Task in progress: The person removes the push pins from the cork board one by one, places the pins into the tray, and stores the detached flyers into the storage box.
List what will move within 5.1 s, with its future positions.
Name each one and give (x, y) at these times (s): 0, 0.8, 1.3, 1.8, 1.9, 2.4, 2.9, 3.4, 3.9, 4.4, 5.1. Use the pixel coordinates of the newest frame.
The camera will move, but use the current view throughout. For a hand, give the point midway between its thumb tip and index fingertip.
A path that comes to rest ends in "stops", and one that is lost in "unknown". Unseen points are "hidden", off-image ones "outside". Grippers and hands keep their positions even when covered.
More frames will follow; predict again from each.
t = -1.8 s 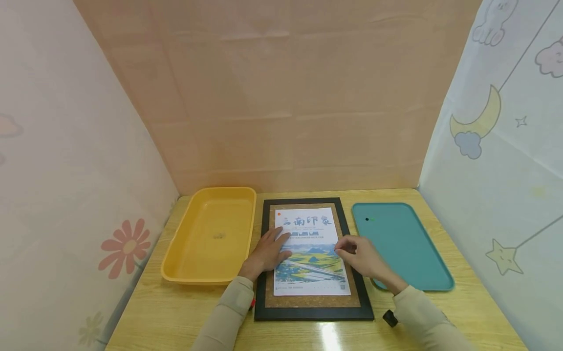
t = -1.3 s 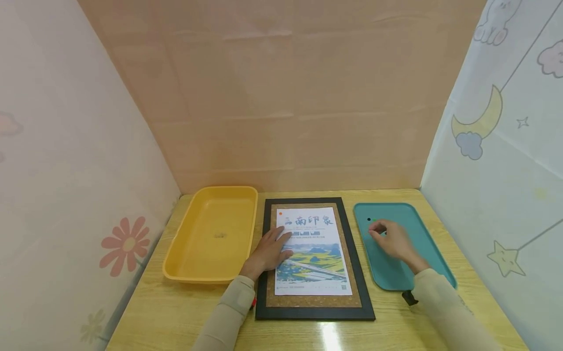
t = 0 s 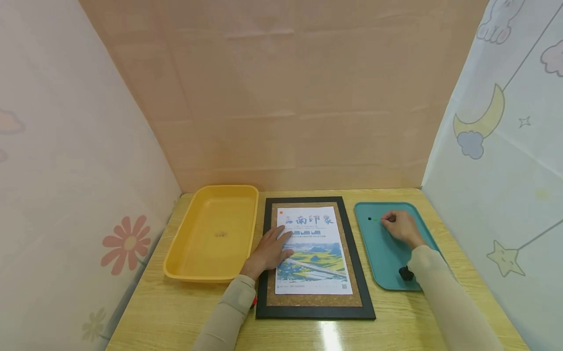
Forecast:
right hand: (390, 223) (388, 222) (388, 222) (389, 222) (390, 223) (392, 223) (392, 215) (371, 206) (343, 208) (318, 213) (297, 213)

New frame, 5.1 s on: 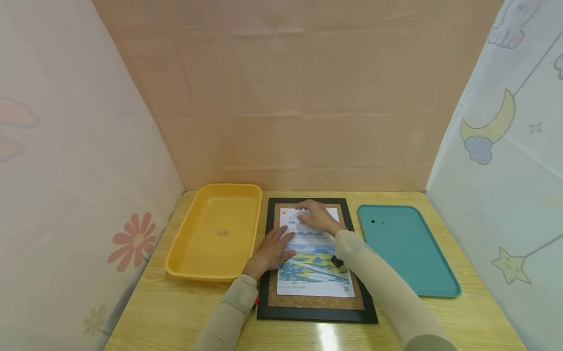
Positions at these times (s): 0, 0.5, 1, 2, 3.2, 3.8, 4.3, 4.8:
right hand: (300, 213) (291, 213) stops

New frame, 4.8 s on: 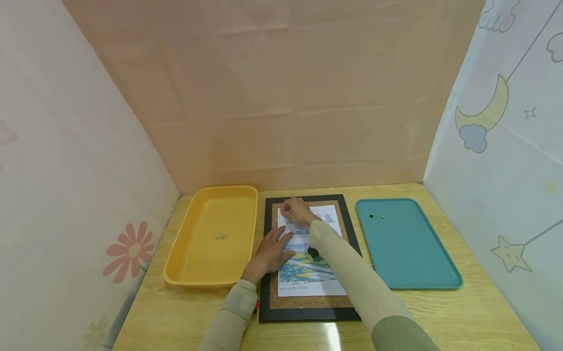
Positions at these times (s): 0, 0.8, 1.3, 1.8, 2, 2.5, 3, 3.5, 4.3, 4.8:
red push pin: (282, 211) (286, 211) (294, 214) (308, 216) (314, 217) (341, 218) (376, 216) (396, 214) stops
right hand: (286, 215) (289, 216) (298, 218) (312, 221) (319, 222) (346, 223) (382, 220) (400, 216) stops

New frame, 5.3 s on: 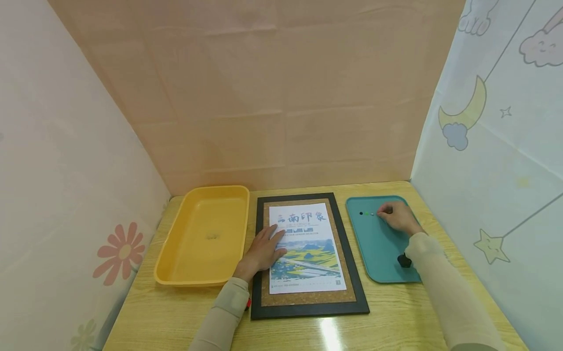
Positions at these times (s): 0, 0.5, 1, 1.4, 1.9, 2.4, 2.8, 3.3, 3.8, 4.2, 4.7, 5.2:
right hand: (385, 215) (385, 215) (385, 215) (385, 215) (387, 213) (387, 212) (380, 216) (360, 226) (342, 239) (337, 239) stops

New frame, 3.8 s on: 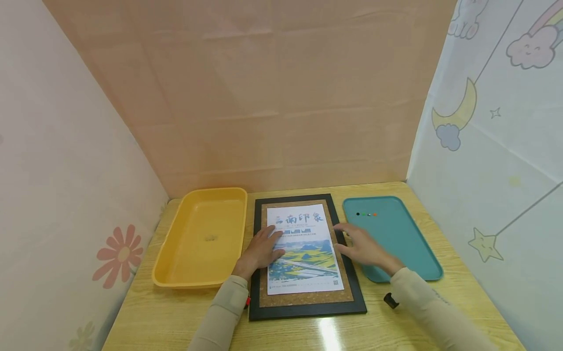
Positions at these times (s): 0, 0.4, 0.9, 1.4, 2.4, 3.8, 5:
left hand: (287, 244) (287, 243) (284, 240) (280, 239) (279, 235) (277, 236) (270, 226)
right hand: (339, 239) (334, 239) (332, 237) (333, 237) (335, 232) (334, 237) (333, 228)

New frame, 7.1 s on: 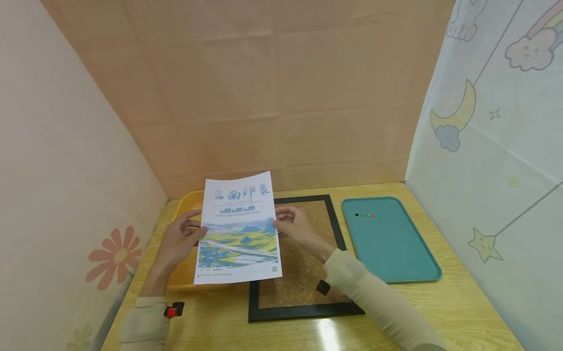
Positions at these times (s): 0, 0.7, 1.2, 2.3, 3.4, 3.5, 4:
landscape flyer: (239, 228) (221, 226) (208, 228) (203, 229) (205, 232) (204, 232) (205, 239)
left hand: (205, 221) (190, 220) (178, 221) (176, 222) (178, 226) stops
right hand: (276, 220) (258, 216) (245, 219) (235, 223) stops

